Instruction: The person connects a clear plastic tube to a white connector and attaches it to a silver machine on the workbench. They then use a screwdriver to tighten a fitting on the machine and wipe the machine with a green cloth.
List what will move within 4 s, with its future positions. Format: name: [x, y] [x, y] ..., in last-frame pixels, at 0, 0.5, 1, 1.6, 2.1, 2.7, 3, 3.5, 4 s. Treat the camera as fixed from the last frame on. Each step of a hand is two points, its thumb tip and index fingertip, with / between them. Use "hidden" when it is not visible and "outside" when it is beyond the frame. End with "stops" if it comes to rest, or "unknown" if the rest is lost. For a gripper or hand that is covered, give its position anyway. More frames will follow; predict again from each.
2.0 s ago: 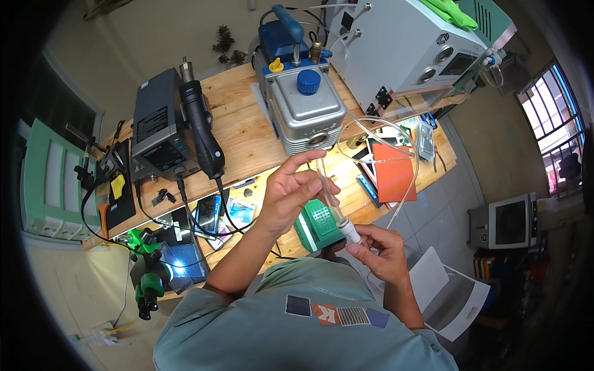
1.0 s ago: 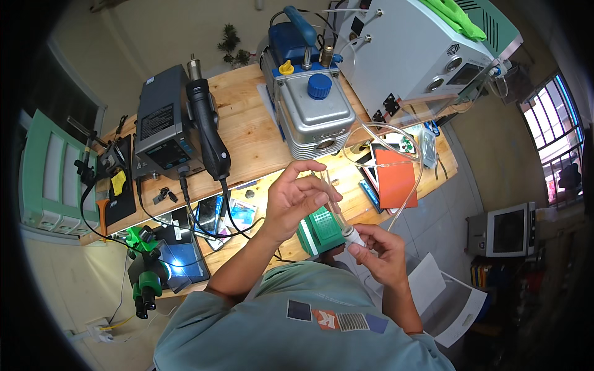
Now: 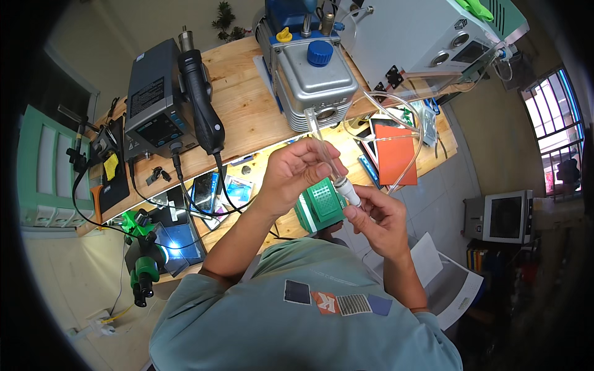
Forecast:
clear plastic tube with white connector: [348, 192] [353, 193] [358, 198] [338, 199] [341, 196] [278, 168] [260, 167] stops
left hand: [329, 170]/[336, 154] [335, 174]/[341, 155] [343, 185]/[347, 167] [322, 182]/[326, 168] [329, 180]/[333, 162] [259, 136]/[271, 136] [251, 131]/[263, 136] stops
right hand: [347, 211]/[346, 189] [353, 208]/[351, 190] [352, 206]/[352, 182] [330, 209]/[330, 183] [334, 206]/[335, 182] [374, 158]/[372, 142] [384, 98]/[381, 89] [369, 39]/[368, 33] [348, 32]/[347, 21]

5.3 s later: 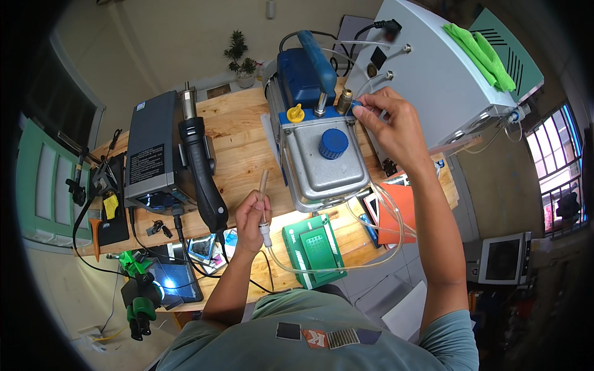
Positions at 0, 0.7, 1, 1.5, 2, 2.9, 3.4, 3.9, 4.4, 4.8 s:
clear plastic tube with white connector: [265, 235] [276, 255] [323, 286] [355, 302] [386, 298] [369, 288] [367, 286] stops
left hand: [259, 200]/[267, 209] [270, 222]/[281, 226] [319, 266]/[326, 259] [354, 291]/[360, 277] [347, 266]/[356, 251] [350, 263]/[356, 246] [346, 262]/[349, 247] [349, 265]/[352, 247] [348, 265]/[353, 242] [350, 263]/[354, 242]
right hand: [358, 110]/[363, 102] [379, 230]/[380, 231] [359, 266]/[361, 252] [359, 282]/[362, 264] [392, 274]/[383, 256] [365, 279]/[357, 262] [360, 281]/[356, 262] stops

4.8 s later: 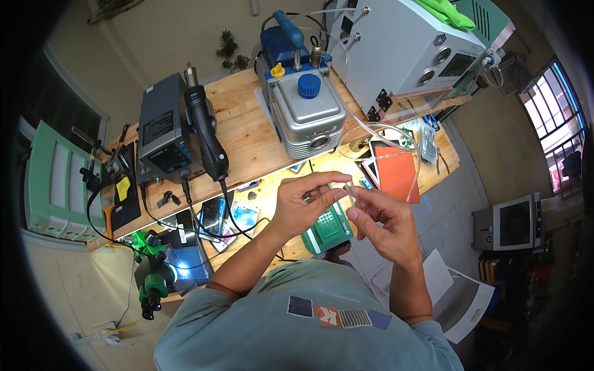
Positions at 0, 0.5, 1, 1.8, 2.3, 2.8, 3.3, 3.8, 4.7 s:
clear plastic tube with white connector: [366, 215] [364, 215] [361, 220] [360, 243] [377, 247] [460, 212] [448, 221] [425, 228] [404, 222]
left hand: [343, 196]/[343, 175] [339, 196]/[341, 177] [338, 201]/[342, 182] [325, 198]/[332, 192] [350, 216]/[359, 201] [393, 232]/[393, 214] [347, 271]/[345, 274] [327, 292]/[324, 291] [317, 291]/[310, 298]
right hand: [351, 215]/[350, 191] [349, 214]/[348, 191] [347, 219]/[345, 197] [346, 248]/[345, 228] [376, 254]/[370, 243] [446, 216]/[445, 201] [447, 208]/[430, 209] [425, 216]/[409, 225] [403, 215]/[390, 218]

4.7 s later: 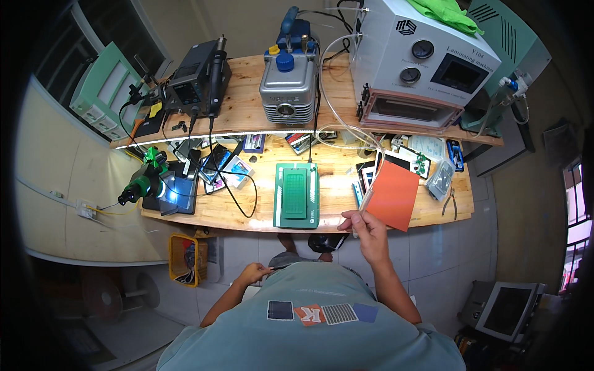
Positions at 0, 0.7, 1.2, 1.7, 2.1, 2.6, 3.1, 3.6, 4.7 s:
clear plastic tube with white connector: [356, 225] [374, 222] [379, 227] [458, 50] [421, 36] [414, 41] [361, 20] [364, 16] [382, 233]
left hand: [272, 271]/[264, 275] [266, 276]/[261, 278] [270, 263]/[264, 266] [368, 95]/[361, 82] [350, 37]/[350, 33] [355, 39]/[350, 43] [349, 27]/[348, 33] [352, 28]/[351, 31] [292, 244]/[300, 234]
right hand: [355, 215]/[345, 216] [375, 205]/[360, 207] [384, 208]/[366, 210] [442, 38]/[441, 32] [412, 26]/[414, 18] [413, 27]/[418, 22] [394, 22]/[409, 26] [398, 24]/[410, 27] [370, 244]/[362, 240]

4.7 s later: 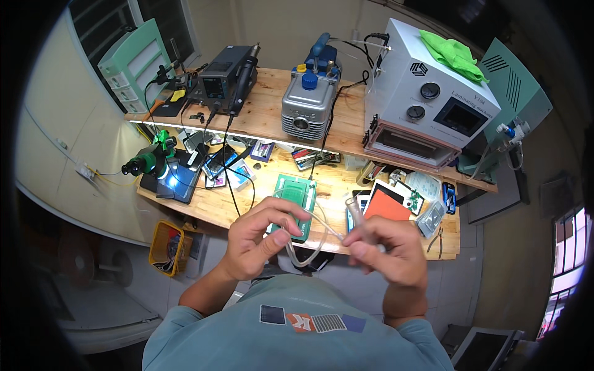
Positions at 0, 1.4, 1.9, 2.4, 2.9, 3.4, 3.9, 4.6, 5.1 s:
clear plastic tube with white connector: [369, 237] [340, 278] [350, 290] [345, 257] [273, 244] [193, 250] [188, 280] [197, 277] [198, 272]
silver and blue vacuum pump: [311, 95] [311, 95] [311, 95] [311, 95] [311, 95] [311, 95] [336, 100] [333, 99] [326, 97]
left hand: [288, 233]/[296, 227] [322, 301]/[318, 292] [319, 298]/[316, 289] [320, 265]/[324, 252] [263, 259]/[270, 252] [191, 258]/[184, 254] [189, 286]/[185, 288] [198, 283]/[196, 286] [200, 281]/[201, 284]
right hand: [357, 245]/[350, 242] [403, 273]/[363, 257] [398, 247]/[381, 241] [367, 271]/[357, 267] [366, 233]/[360, 234] [336, 70]/[350, 76] [325, 43]/[352, 45] [334, 45]/[348, 46] [333, 44]/[345, 44]

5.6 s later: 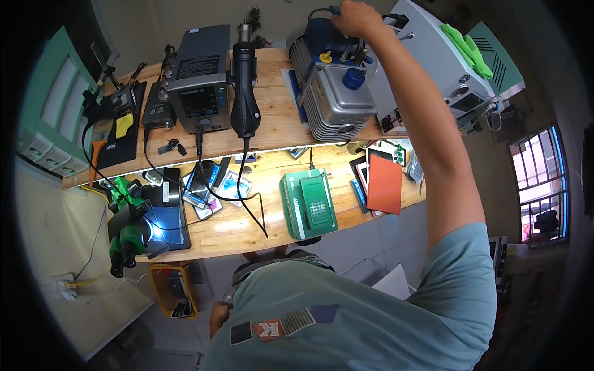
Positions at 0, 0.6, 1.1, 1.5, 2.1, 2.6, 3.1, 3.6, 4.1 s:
left hand: [232, 306]/[231, 310] [236, 311]/[236, 315] [236, 310]/[236, 315] [238, 311]/[237, 315] [237, 308]/[237, 314] [237, 308]/[237, 313] [239, 309]/[240, 314] stops
right hand: [335, 16]/[343, 17] [370, 64]/[377, 69] [364, 60]/[371, 58] [354, 59]/[365, 55] [371, 63]/[376, 56] [360, 61]/[366, 53] [355, 58]/[366, 59] stops

